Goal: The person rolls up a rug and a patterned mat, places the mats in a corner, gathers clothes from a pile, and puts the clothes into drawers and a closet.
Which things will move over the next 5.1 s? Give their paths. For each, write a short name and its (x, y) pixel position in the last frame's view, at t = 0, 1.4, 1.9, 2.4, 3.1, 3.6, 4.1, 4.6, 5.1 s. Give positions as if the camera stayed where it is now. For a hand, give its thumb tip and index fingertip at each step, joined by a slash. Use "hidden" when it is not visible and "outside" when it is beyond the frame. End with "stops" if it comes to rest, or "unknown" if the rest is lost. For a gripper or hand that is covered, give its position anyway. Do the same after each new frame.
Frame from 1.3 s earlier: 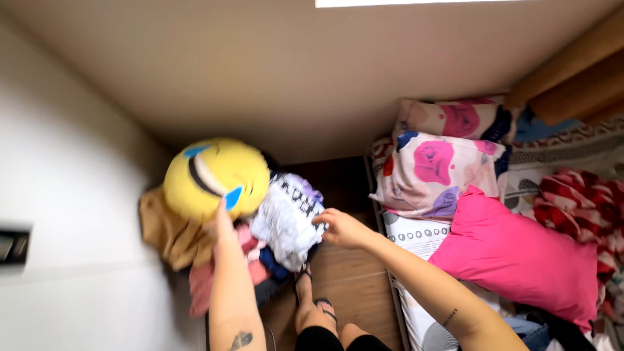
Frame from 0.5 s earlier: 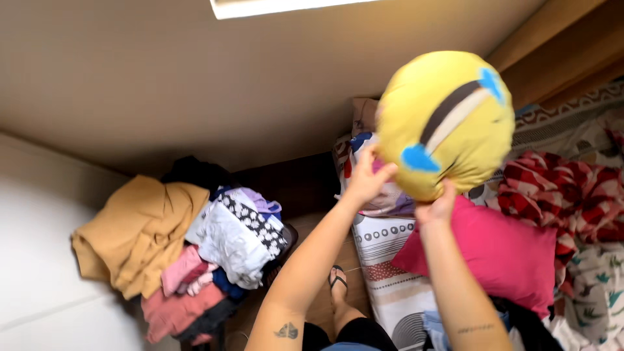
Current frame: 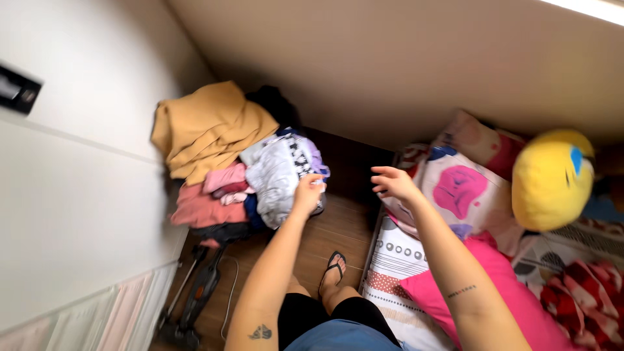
pale pink underwear: (233, 198) (243, 176) (221, 238) (284, 255) outside outside outside hidden hidden
dusty pink folded underwear: (224, 178) (209, 143) (207, 204) (385, 312) hidden hidden hidden hidden hidden
maroon underwear: (232, 188) (231, 159) (262, 212) (368, 281) outside outside hidden outside outside
left hand: (324, 184)/(323, 176) (242, 207)/(237, 197) (264, 200)/(254, 180) (279, 192)/(286, 184) outside/(469, 339) outside outside outside outside
right hand: (376, 178)/(374, 169) (263, 171)/(264, 157) (292, 185)/(283, 179) (386, 212)/(381, 194) outside outside outside outside outside

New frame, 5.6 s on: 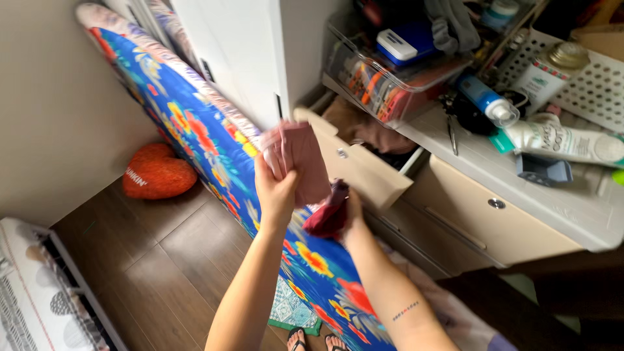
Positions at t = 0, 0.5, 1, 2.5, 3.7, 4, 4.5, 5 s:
dusty pink folded underwear: (300, 163) (326, 94) hidden hidden hidden hidden hidden hidden
maroon underwear: (329, 212) (315, 213) (330, 215) hidden hidden hidden hidden hidden
beige plastic drawer: (349, 164) (333, 167) (354, 170) hidden hidden hidden hidden hidden
left hand: (295, 169)/(281, 152) (340, 119)/(337, 104) (340, 150)/(346, 138) outside outside outside outside outside
right hand: (339, 191)/(329, 196) (325, 192)/(315, 194) (344, 184)/(334, 183) outside outside outside outside outside

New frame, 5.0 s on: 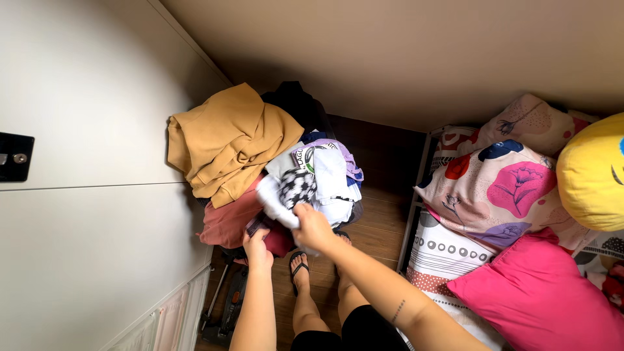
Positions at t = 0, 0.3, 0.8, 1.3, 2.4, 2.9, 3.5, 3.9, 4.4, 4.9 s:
maroon underwear: (272, 234) (283, 225) (278, 199) (300, 183) (300, 183) hidden hidden hidden hidden hidden
light grey and black floral shorts: (288, 198) (353, 224) (426, 201) (424, 205) (407, 200) (412, 192) (395, 178) (290, 196) (276, 192) (304, 188)
white printed shirt: (329, 180) (329, 180) (329, 180) (345, 133) (319, 247) stops
lilac patterned top: (346, 159) (346, 159) (346, 159) (346, 159) (333, 149) (324, 158) (312, 226) (244, 189) (229, 193) (257, 179)
black shirt with oval print: hidden hidden hidden hidden hidden hidden (320, 161) (320, 161) (320, 161) (353, 158)
dark chair piled with clothes: (263, 171) (263, 171) (263, 171) (263, 171) (263, 171) (263, 171) (263, 171) (263, 171) (269, 141) (305, 137)
left hand: (266, 229)/(260, 219) (274, 222)/(270, 212) (309, 177)/(294, 166) (334, 155)/(306, 147) (332, 153)/(313, 153) (310, 142)/(286, 117) (280, 225)/(279, 196) (245, 199)/(231, 189) (227, 189)/(224, 187) (259, 173)/(254, 170)
right hand: (297, 227)/(297, 214) (364, 225)/(367, 204) (433, 208)/(445, 193) (430, 212)/(441, 197) (415, 203)/(421, 187) (421, 195)/(426, 178) (404, 190)/(410, 164) (316, 189)/(323, 168) (358, 138)/(344, 146) (388, 147)/(374, 148)

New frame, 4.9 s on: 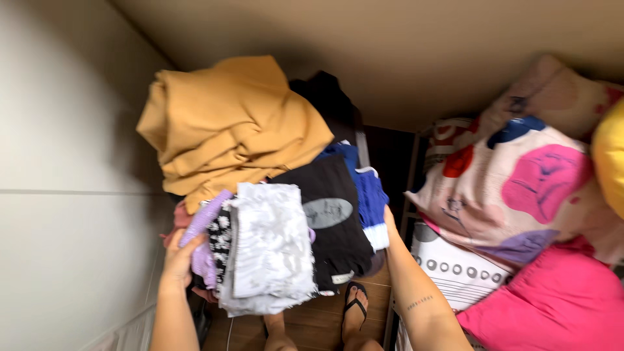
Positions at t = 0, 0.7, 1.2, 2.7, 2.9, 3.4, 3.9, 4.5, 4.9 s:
light grey and black floral shorts: (267, 248) (325, 239) (353, 280) outside outside outside outside outside (70, 325)
lilac patterned top: (204, 239) (271, 214) (282, 284) hidden hidden hidden hidden hidden hidden
black shirt with oval print: (329, 214) (396, 230) stops
dark chair piled with clothes: (268, 180) (324, 201) stops
white wardrobe door with black handle: (68, 107) (68, 107) (68, 107) (68, 107) outside outside hidden hidden hidden
left hand: (203, 236)/(198, 229) (269, 217)/(248, 205) (266, 289)/(261, 259) outside outside outside outside outside (10, 313)/(38, 302)
right hand: (379, 189)/(361, 189) (399, 228)/(406, 207) (347, 262)/(345, 238) outside outside outside outside outside outside

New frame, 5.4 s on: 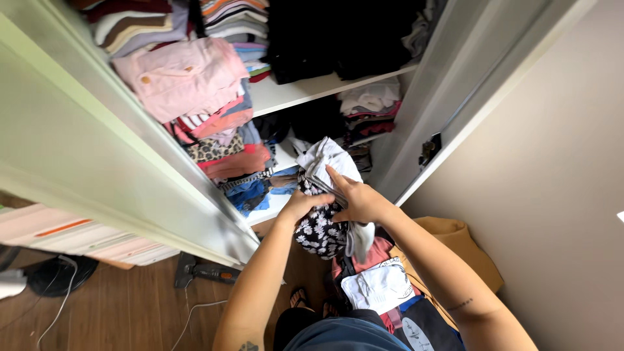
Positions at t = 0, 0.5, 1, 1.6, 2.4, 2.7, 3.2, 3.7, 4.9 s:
light grey and black floral shorts: (328, 200) (299, 221) (289, 218) (308, 219) (324, 204) (332, 175) (346, 126) stops
white printed shirt: (377, 286) (377, 286) (377, 286) (377, 286) (377, 286) (377, 286) (377, 286) (377, 286) (437, 306)
lilac patterned top: hidden hidden hidden (274, 226) (254, 255) (279, 199) (192, 100) (195, 131) (195, 131)
black shirt with oval print: (421, 331) (421, 331) (421, 331) (421, 331) (421, 331) (421, 331) (421, 331) (421, 331) outside
left hand: (329, 196)/(328, 179) (287, 218)/(286, 207) (279, 204)/(279, 199) (274, 213)/(263, 204) (251, 250)/(251, 239) (250, 219)/(262, 215) (231, 137)/(214, 117) (387, 248)/(387, 232) (413, 334)/(413, 323)
right hand: (337, 220)/(329, 163) (308, 216)/(306, 183) (288, 235)/(295, 182) (327, 206)/(324, 194) (319, 182)/(323, 173) (310, 212)/(316, 204) (363, 234)/(362, 225) (441, 283)/(438, 270) outside/(470, 338)

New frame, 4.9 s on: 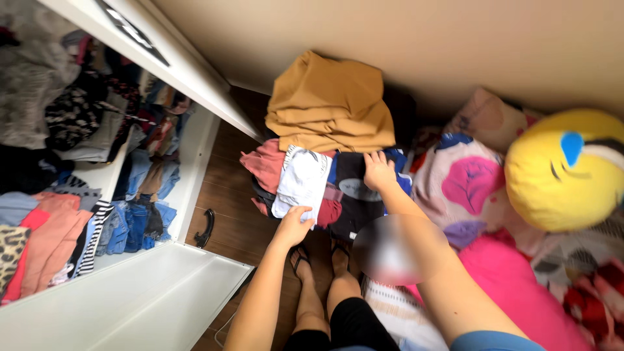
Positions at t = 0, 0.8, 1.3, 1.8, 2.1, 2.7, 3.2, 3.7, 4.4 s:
white printed shirt: (302, 183) (302, 193) (288, 200) stops
black shirt with oval print: (359, 191) (349, 216) outside outside outside outside hidden hidden hidden
white wardrobe door with black handle: (166, 54) (166, 54) (166, 54) (166, 54) (166, 54) (166, 54) (166, 54) (166, 54) outside
plain white wardrobe door: (137, 302) (137, 302) (137, 302) (137, 302) (137, 302) (137, 302) (137, 302) outside outside
left hand: (312, 220)/(309, 208) (324, 216)/(317, 200) (182, 243)/(167, 211) outside outside outside outside outside outside
right hand: (369, 170)/(367, 153) (359, 196)/(347, 187) (124, 230)/(79, 171) (63, 172)/(18, 157) outside outside outside outside outside

